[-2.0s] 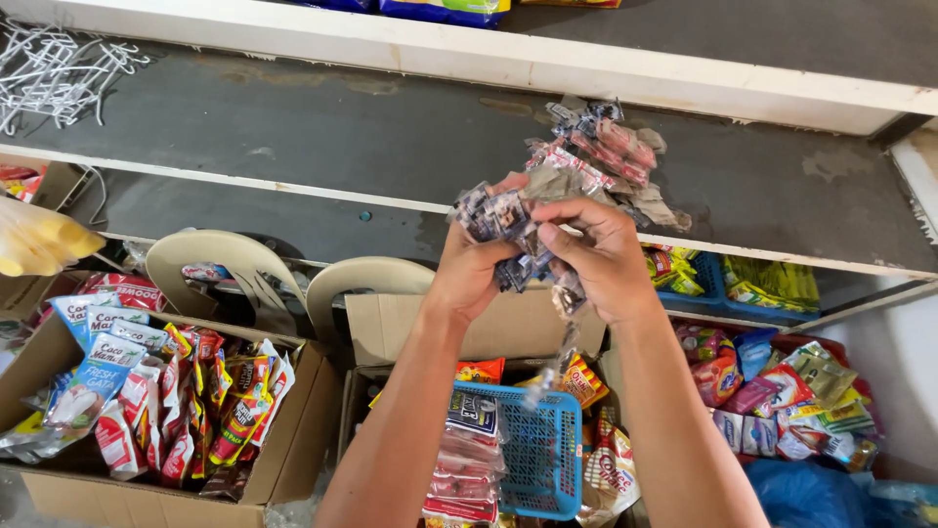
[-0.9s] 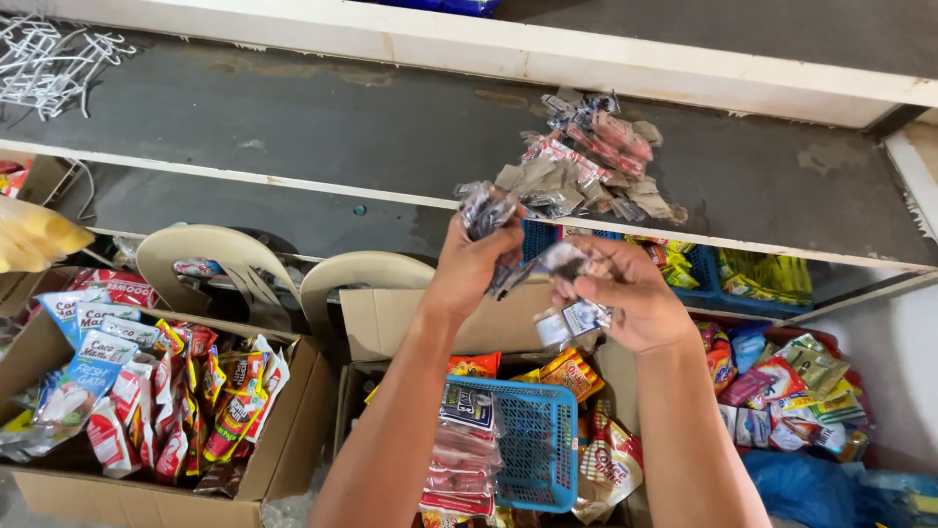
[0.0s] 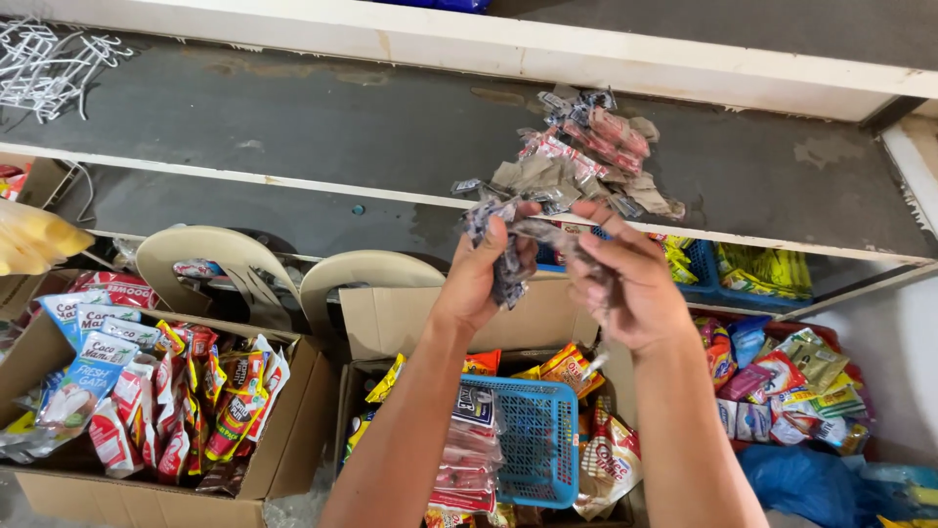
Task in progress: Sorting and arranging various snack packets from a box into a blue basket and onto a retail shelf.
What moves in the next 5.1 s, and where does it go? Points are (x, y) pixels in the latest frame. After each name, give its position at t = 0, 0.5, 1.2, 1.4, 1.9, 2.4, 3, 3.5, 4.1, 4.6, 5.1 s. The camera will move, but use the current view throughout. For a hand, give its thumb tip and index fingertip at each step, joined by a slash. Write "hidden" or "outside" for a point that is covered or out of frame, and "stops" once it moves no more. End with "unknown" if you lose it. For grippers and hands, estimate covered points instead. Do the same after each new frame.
dark blue-and-white sachet strip bundle: (506, 239) (501, 242) (544, 262) (542, 266) (534, 253) (547, 273) (570, 312) (554, 368) (542, 396) stops
left hand: (493, 223)/(532, 210) (494, 206)/(513, 197) (571, 266)/(575, 236) (551, 246)/(562, 229) (550, 265)/(566, 228) (552, 282)/(568, 250) (540, 294)/(577, 294) (551, 379)/(551, 360) (535, 406)/(532, 398) (525, 406)/(514, 393) (532, 404)/(513, 384)
right hand: (589, 235)/(571, 217) (635, 254)/(615, 255) (584, 224)/(609, 238) (610, 229)/(616, 246) (559, 297)/(583, 268) (636, 292)/(610, 280) (562, 347)/(578, 310) (563, 386)/(564, 372) (543, 406)/(552, 400) (544, 405)/(548, 400) (548, 413)/(550, 395)

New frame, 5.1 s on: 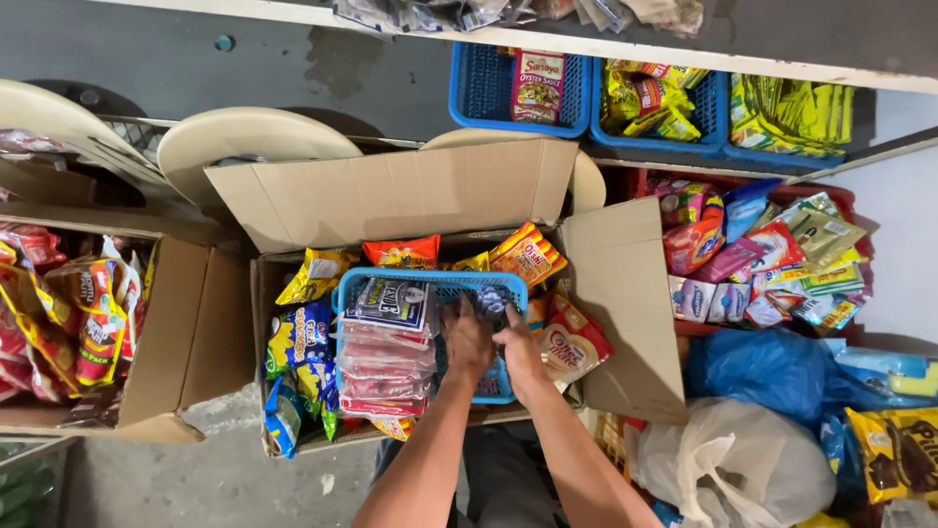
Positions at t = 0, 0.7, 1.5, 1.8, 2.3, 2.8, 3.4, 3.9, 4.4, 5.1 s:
dark blue-and-white sachet strip bundle: (492, 304) (494, 309) (498, 310) (497, 308) (499, 314) (500, 318) (471, 350) stops
dark blue-and-white sachet strip: (384, 13) (384, 13) (384, 13) (384, 13) (384, 13) (384, 13) (384, 13) outside (76, 144) (43, 259)
left hand: (481, 317)/(459, 289) (494, 321)/(477, 307) (490, 321)/(486, 315) (493, 318)/(486, 309) (492, 320)/(484, 304) (498, 335)/(487, 317) (467, 296)/(465, 289) (112, 261)/(187, 291) outside unknown
right hand: (500, 334)/(507, 303) (497, 338)/(506, 316) (496, 333)/(513, 326) (500, 329)/(509, 321) (516, 331)/(520, 321) (525, 301)/(519, 315) (499, 176)/(506, 178) outside unknown

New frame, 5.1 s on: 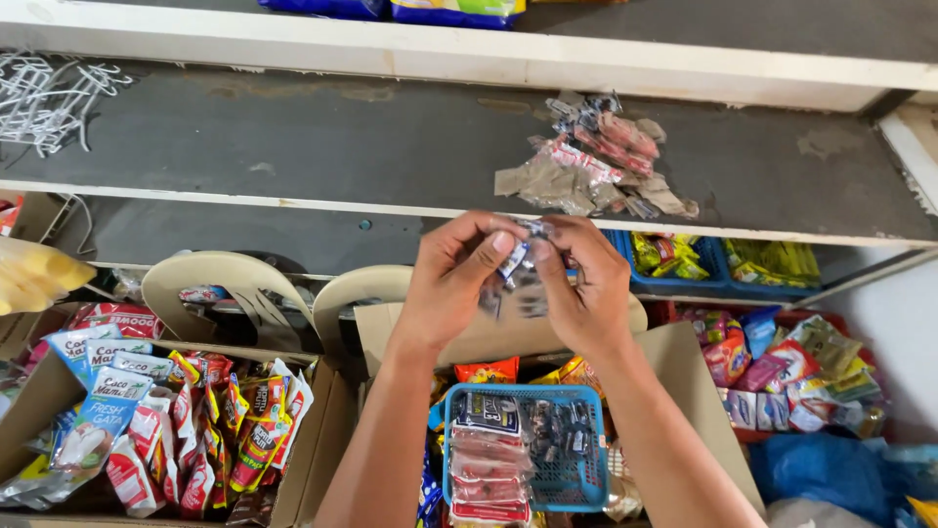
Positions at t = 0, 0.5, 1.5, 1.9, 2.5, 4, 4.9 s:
dark blue-and-white sachet strip: (516, 267) (527, 253) (535, 267) (534, 286) (560, 338) (537, 403) (550, 409)
left hand: (509, 238)/(520, 238) (499, 206)/(505, 209) (568, 288)/(537, 219) (526, 248)/(544, 241) (532, 314)/(565, 317) (533, 416)/(529, 399) (547, 418)/(532, 405)
right hand: (543, 247)/(546, 241) (549, 290)/(553, 252) (562, 269)/(577, 230) (569, 275)/(576, 261) (559, 351)/(564, 337) (537, 434)/(528, 419) (572, 405)/(571, 411)

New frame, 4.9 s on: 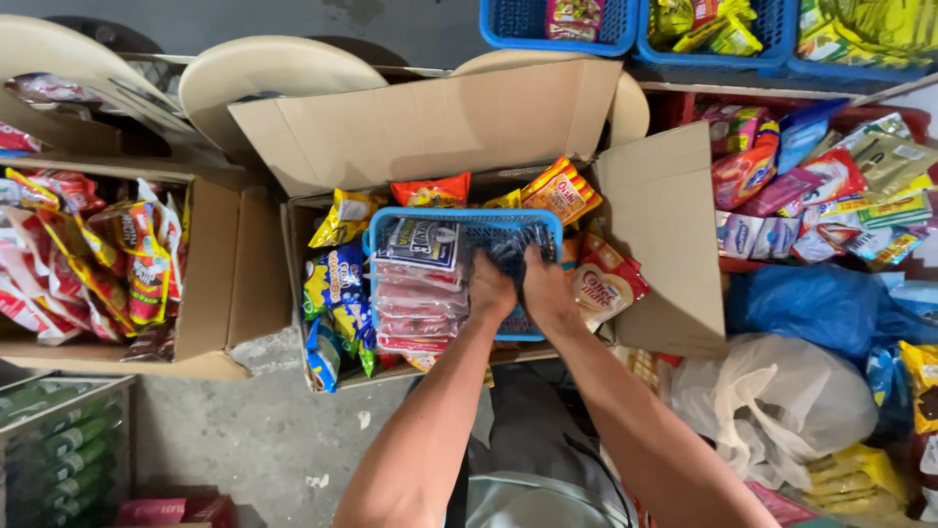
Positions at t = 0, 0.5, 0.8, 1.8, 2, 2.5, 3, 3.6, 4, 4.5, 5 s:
dark blue-and-white sachet strip bundle: (531, 246) (519, 245) (524, 249) (522, 254) (524, 257) (513, 253) (514, 249) (516, 248) (517, 251) (521, 275) (521, 275)
dark blue-and-white sachet strip: (507, 252) (510, 249) (514, 250) (509, 261) (514, 264) (503, 259) (506, 255) (506, 253) (505, 255) (495, 264) (485, 272)
left hand: (499, 265)/(483, 247) (519, 258)/(486, 239) (529, 266)/(485, 230) (514, 277)/(497, 278) (521, 282)/(508, 263) (527, 275)/(493, 258) (515, 271)/(485, 243) (513, 266)/(487, 241) (518, 270)/(494, 252) (509, 219)/(512, 222) (454, 47)/(439, 71)
right hand: (531, 254)/(531, 259) (532, 268)/(539, 257) (524, 284)/(527, 267) (535, 281)/(540, 277) (520, 288)/(531, 267) (528, 307)/(528, 262) (524, 291)/(530, 251) (506, 280)/(503, 271) (529, 271)/(546, 245) (540, 210)/(540, 207) (568, 66)/(557, 56)

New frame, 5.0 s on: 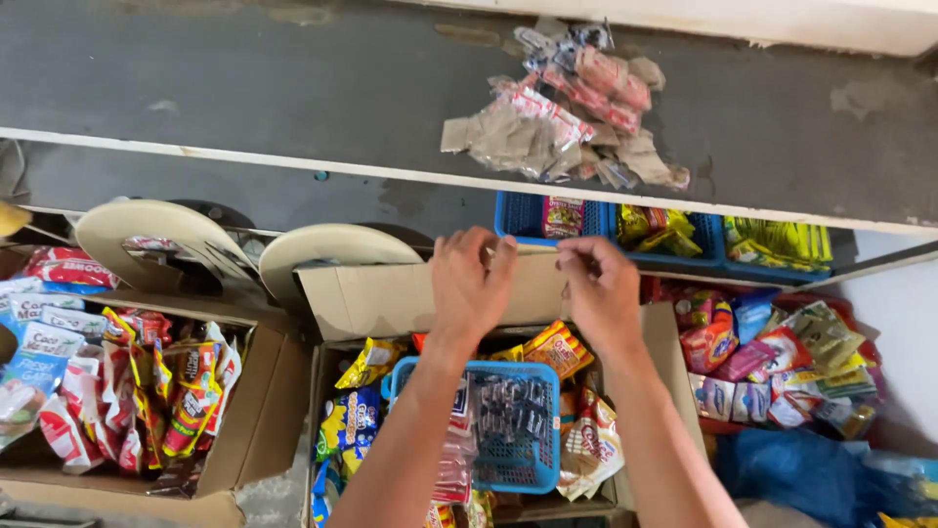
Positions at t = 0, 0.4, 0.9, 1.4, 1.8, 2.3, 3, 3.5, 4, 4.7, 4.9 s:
clear sachets of beige powder: (513, 144) (513, 144) (515, 130) (478, 119) (450, 111) (461, 115) (494, 135) (500, 153) (489, 190) (520, 224) (506, 232)
left hand: (511, 242)/(499, 252) (452, 145)/(451, 131) (513, 159)/(471, 85) (452, 129)/(452, 126) (424, 112)/(425, 106) (425, 113)/(424, 111) (434, 131)/(446, 140) (450, 174)/(448, 151) (471, 207)/(465, 176) (499, 247)/(494, 223) (519, 255)/(502, 217)
right hand: (568, 253)/(561, 248) (596, 133)/(603, 130) (580, 117)/(590, 116) (507, 108)/(518, 91) (477, 114)/(496, 115) (508, 97)/(512, 93) (519, 156)/(524, 150) (519, 179)/(526, 163) (517, 200)/(521, 167) (530, 251)/(530, 224) (525, 253)/(521, 228)

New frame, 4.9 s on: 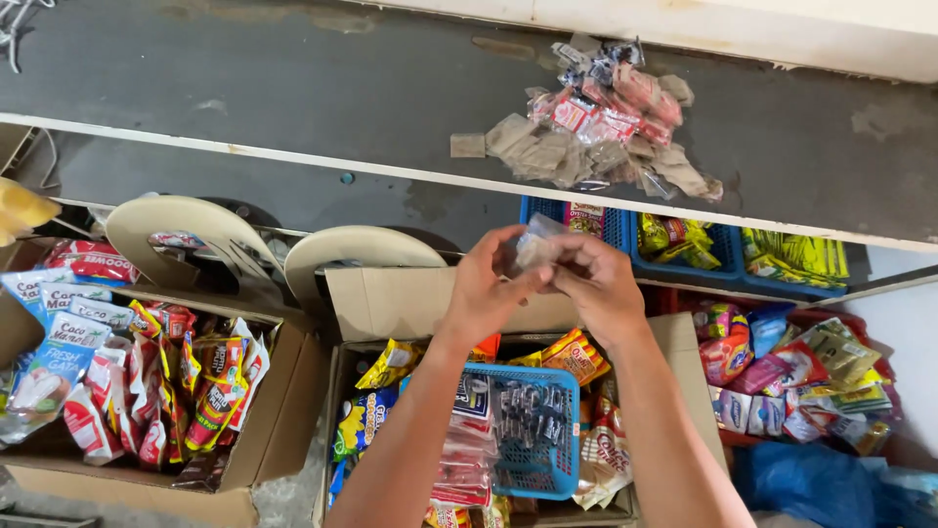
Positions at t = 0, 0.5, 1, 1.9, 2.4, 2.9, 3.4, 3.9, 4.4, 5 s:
clear sachets of beige powder: (533, 248) (479, 126) (475, 130) (468, 136) stops
red-and-white sachet strip: (589, 119) (589, 119) (549, 115) (689, 151) (711, 161) stops
blue-and-white labeled sachet strip: hidden hidden hidden (581, 84) (574, 84) (599, 107) (576, 228) (564, 263) (518, 258) (528, 310)
left hand: (547, 270)/(529, 234) (471, 140)/(467, 131) (504, 134)/(515, 114) (542, 116)/(550, 120) (576, 41)/(585, 24) (572, 26)/(580, 6) (568, 180)/(562, 135) (544, 175)/(564, 180) (558, 233)/(477, 175) (546, 309)/(582, 269)
right hand: (549, 269)/(546, 245) (605, 145)/(605, 135) (556, 135)/(542, 110) (713, 137)/(725, 128) (575, 113)/(603, 67) (602, 104)/(612, 96) (609, 171)/(634, 143) (630, 236)/(608, 235) (580, 341)/(595, 321) (602, 382)/(610, 350)

